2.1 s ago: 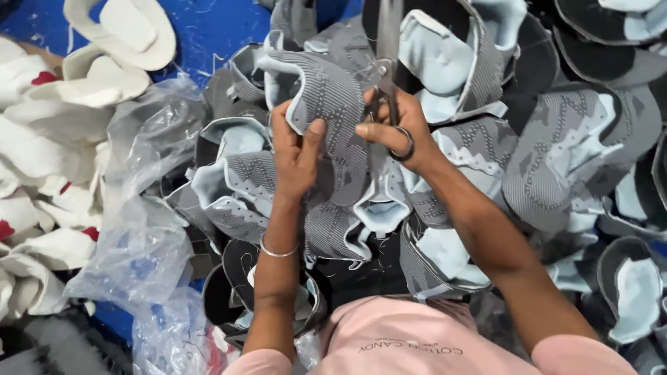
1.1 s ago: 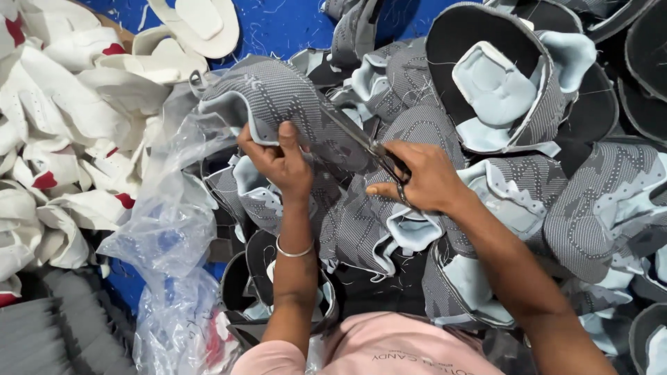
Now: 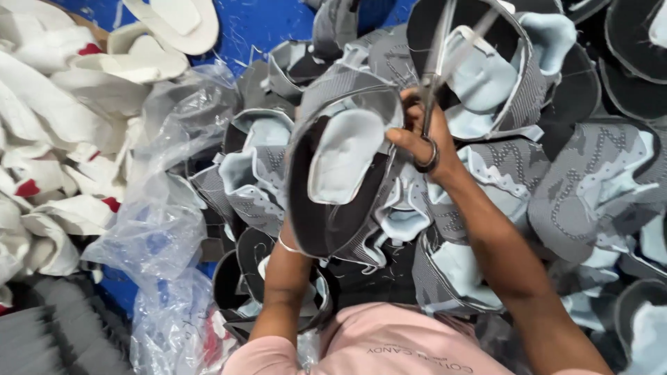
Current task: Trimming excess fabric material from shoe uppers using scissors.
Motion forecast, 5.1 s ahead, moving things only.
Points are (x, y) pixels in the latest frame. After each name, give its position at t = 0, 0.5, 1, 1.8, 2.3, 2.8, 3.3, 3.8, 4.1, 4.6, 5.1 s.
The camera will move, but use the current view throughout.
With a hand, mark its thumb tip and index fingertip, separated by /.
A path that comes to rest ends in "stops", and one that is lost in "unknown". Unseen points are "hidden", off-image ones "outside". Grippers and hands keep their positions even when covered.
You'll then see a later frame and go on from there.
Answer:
large metal scissors: (429, 81) (453, 64) (441, 63) (448, 129) (502, 169) (472, 242) (468, 243) (458, 234) (451, 231) (438, 229) (447, 226)
grey knit shoe upper with pale blue lining: (342, 161) (354, 115) (364, 87) (400, 163) (411, 157) (427, 159) (429, 156) (420, 163) (421, 161) (414, 155) (412, 143)
left hand: (256, 110)/(264, 89) (316, 126)/(318, 104) (334, 122)/(336, 101) (405, 188)/(418, 178) (409, 164)/(409, 159) (433, 164)/(429, 165) (429, 188)/(423, 180) (409, 183)/(407, 176) (409, 179)/(406, 174) (401, 181)/(395, 179) (367, 123)/(354, 106)
right hand: (391, 125)/(400, 96) (401, 96)/(419, 78) (393, 113)/(396, 79) (431, 173)/(430, 152) (466, 193)/(480, 173) (493, 275)/(461, 274) (488, 266)/(464, 271) (494, 249)/(458, 270) (482, 247)/(453, 266) (460, 245)/(440, 259) (454, 244)/(449, 257)

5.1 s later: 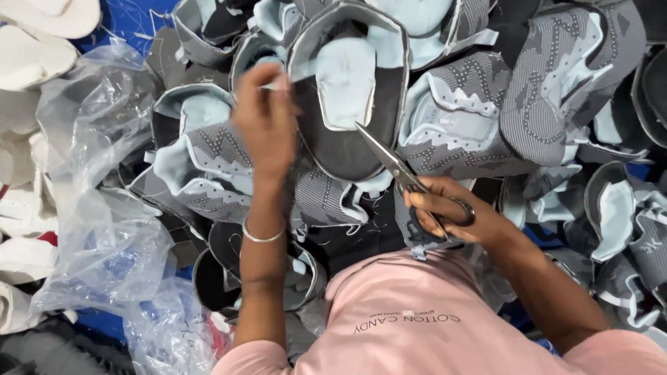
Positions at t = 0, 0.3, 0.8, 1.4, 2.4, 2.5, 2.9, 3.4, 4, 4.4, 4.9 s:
large metal scissors: (402, 175) (415, 184) (429, 202) (402, 181) (402, 213) (400, 211) (401, 210) (400, 209) (398, 208) (399, 213) (392, 206)
grey knit shoe upper with pale blue lining: (346, 90) (360, 89) (350, 183) (342, 162) (346, 160) stops
left hand: (287, 78)/(265, 59) (340, 98)/(330, 67) (338, 174)/(333, 162) (348, 166)/(337, 134) (339, 160)/(344, 156) (343, 153)/(346, 146) (361, 156)/(353, 155) (361, 154)/(349, 150) (367, 153)/(358, 149) (348, 150)/(342, 145) (347, 152)/(340, 148)
right hand: (412, 194)/(411, 206) (426, 225)/(422, 220) (432, 249)/(421, 231) (410, 220)/(397, 216) (417, 236)/(402, 243) (418, 237)/(403, 245) (415, 228)/(397, 236) (413, 235)/(393, 233) (401, 244)/(388, 231) (427, 231)/(401, 238) (434, 216)/(390, 240)

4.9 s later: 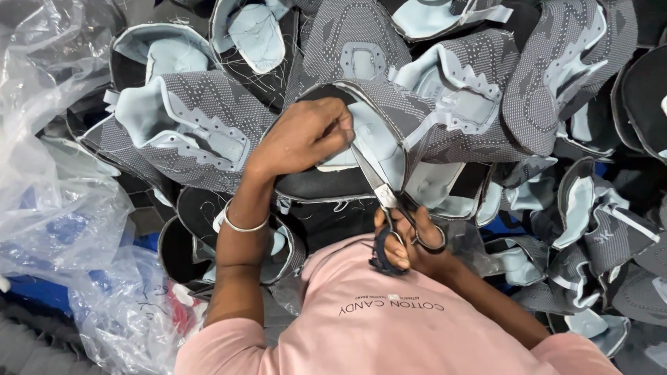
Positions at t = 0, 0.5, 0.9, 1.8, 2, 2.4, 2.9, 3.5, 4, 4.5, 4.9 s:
large metal scissors: (385, 195) (403, 204) (396, 205) (390, 201) (385, 195) (388, 195) (383, 182) (384, 181) (399, 169) outside outside
grey knit shoe upper with pale blue lining: (344, 142) (347, 143) (341, 144) (343, 144) (344, 142) (348, 142) (331, 145) (325, 148) (314, 101) outside outside
left hand: (347, 136)/(340, 131) (359, 145)/(357, 134) (357, 138)/(346, 131) (348, 133)/(343, 126) (350, 137)/(344, 128) (339, 127)/(337, 121) (341, 128)/(328, 108) (318, 153)/(316, 118) (280, 77)/(276, 72) (257, 13)/outside outside
right hand: (428, 209)/(379, 229) (434, 229)/(396, 237) (427, 229)/(394, 236) (423, 219)/(391, 232) (419, 210)/(387, 230) (401, 221)/(387, 228) (391, 211)/(379, 215) (389, 209)/(378, 211) (388, 222)/(383, 203) outside outside

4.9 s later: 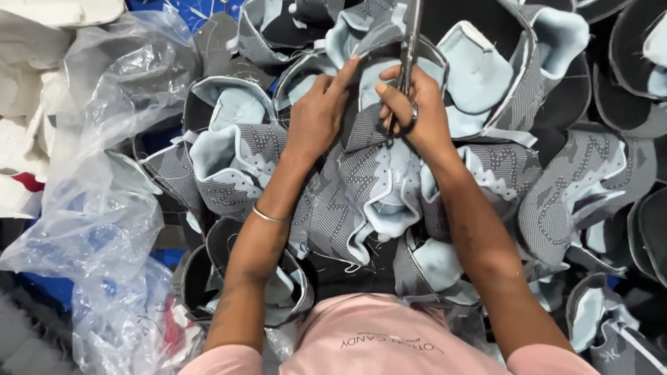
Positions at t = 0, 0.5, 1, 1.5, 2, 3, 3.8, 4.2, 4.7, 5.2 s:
large metal scissors: (407, 54) (401, 56) (343, 116) (346, 91) (451, 55) (431, 51) (446, 46) (457, 43) (416, 76) (458, 59)
grey knit shoe upper with pale blue lining: (391, 89) (379, 94) (348, 92) (348, 92) (345, 66) (355, 95) (368, 90) (325, 84) (361, 125) (387, 80)
left hand: (343, 96)/(350, 60) (306, 70)/(305, 84) (276, 60)/(276, 72) (273, 67)/(266, 66) (296, 90)/(295, 65) (300, 104)/(321, 78) (329, 120)/(340, 91) (275, 88)/(281, 78) (328, 97)/(317, 82) (351, 117)/(341, 98)
right hand: (378, 89)/(380, 82) (374, 90)/(374, 82) (363, 112)/(348, 147) (348, 109)/(347, 121) (408, 78)/(425, 62) (393, 101)/(405, 68) (417, 84)/(415, 62) (415, 65)/(419, 50) (398, 114)/(380, 64) (419, 96)/(410, 60)

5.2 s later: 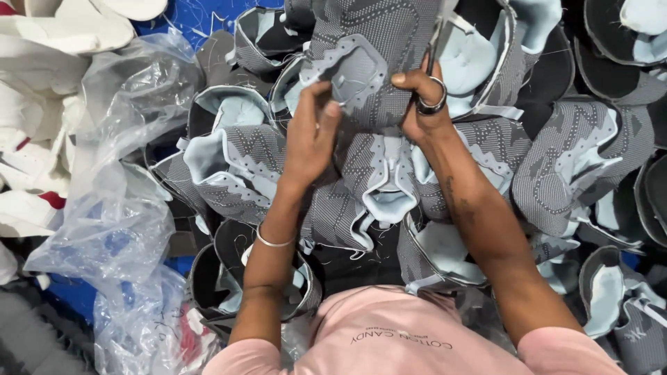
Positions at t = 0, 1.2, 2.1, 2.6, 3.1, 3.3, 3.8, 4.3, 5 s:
large metal scissors: (436, 36) (403, 63) (409, 67) (400, 67) (401, 69) (403, 67) (406, 46) (422, 33) (332, 86)
grey knit shoe upper with pale blue lining: (365, 63) (346, 65) (353, 66) (343, 71) (347, 68) (344, 66) (340, 66) (321, 79) (233, 40)
left hand: (337, 105)/(325, 88) (345, 100)/(346, 92) (353, 105)/(359, 79) (344, 98)/(344, 95) (349, 112)/(353, 95) (342, 102)/(344, 98) (310, 108)/(314, 86) (310, 113)/(260, 58) (226, 95)/(168, 75)
right hand: (400, 78)/(390, 44) (380, 92)/(364, 67) (383, 91)/(372, 69) (380, 91)/(370, 50) (383, 88)/(368, 68) (383, 86)/(371, 69) (377, 84)/(371, 70) (374, 93)/(379, 48) (349, 97)/(350, 68)

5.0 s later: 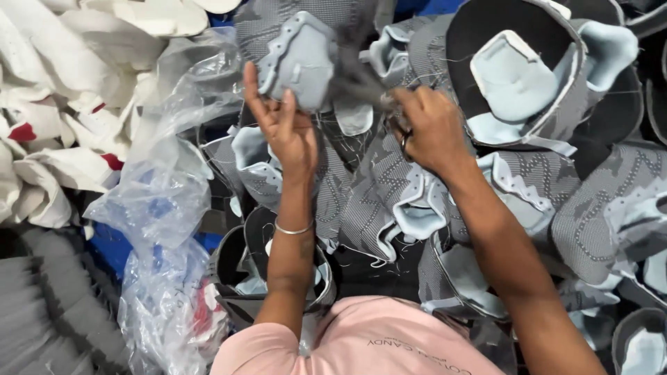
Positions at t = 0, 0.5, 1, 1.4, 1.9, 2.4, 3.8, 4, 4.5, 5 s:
large metal scissors: (381, 100) (371, 104) (371, 101) (373, 97) (374, 96) (377, 96) (394, 91) (377, 104) (438, 67) (450, 65)
grey knit shoe upper with pale blue lining: (302, 47) (307, 49) (308, 46) (309, 44) (297, 45) (300, 44) (305, 48) (313, 48) (374, 66) (388, 68)
left hand: (286, 94)/(240, 70) (307, 95)/(266, 66) (310, 97)/(270, 70) (306, 97)/(269, 70) (302, 98)/(265, 72) (303, 96)/(269, 68) (303, 95)/(271, 67) (305, 93)/(274, 66) (365, 115)/(362, 85) (375, 110)/(372, 85)
right hand: (396, 112)/(402, 85) (382, 129)/(386, 95) (382, 124)/(388, 96) (394, 117)/(392, 96) (387, 123)/(391, 90) (388, 121)/(394, 90) (397, 112)/(406, 102) (389, 124)/(400, 105) (402, 109)/(417, 79) (406, 102)/(426, 80)

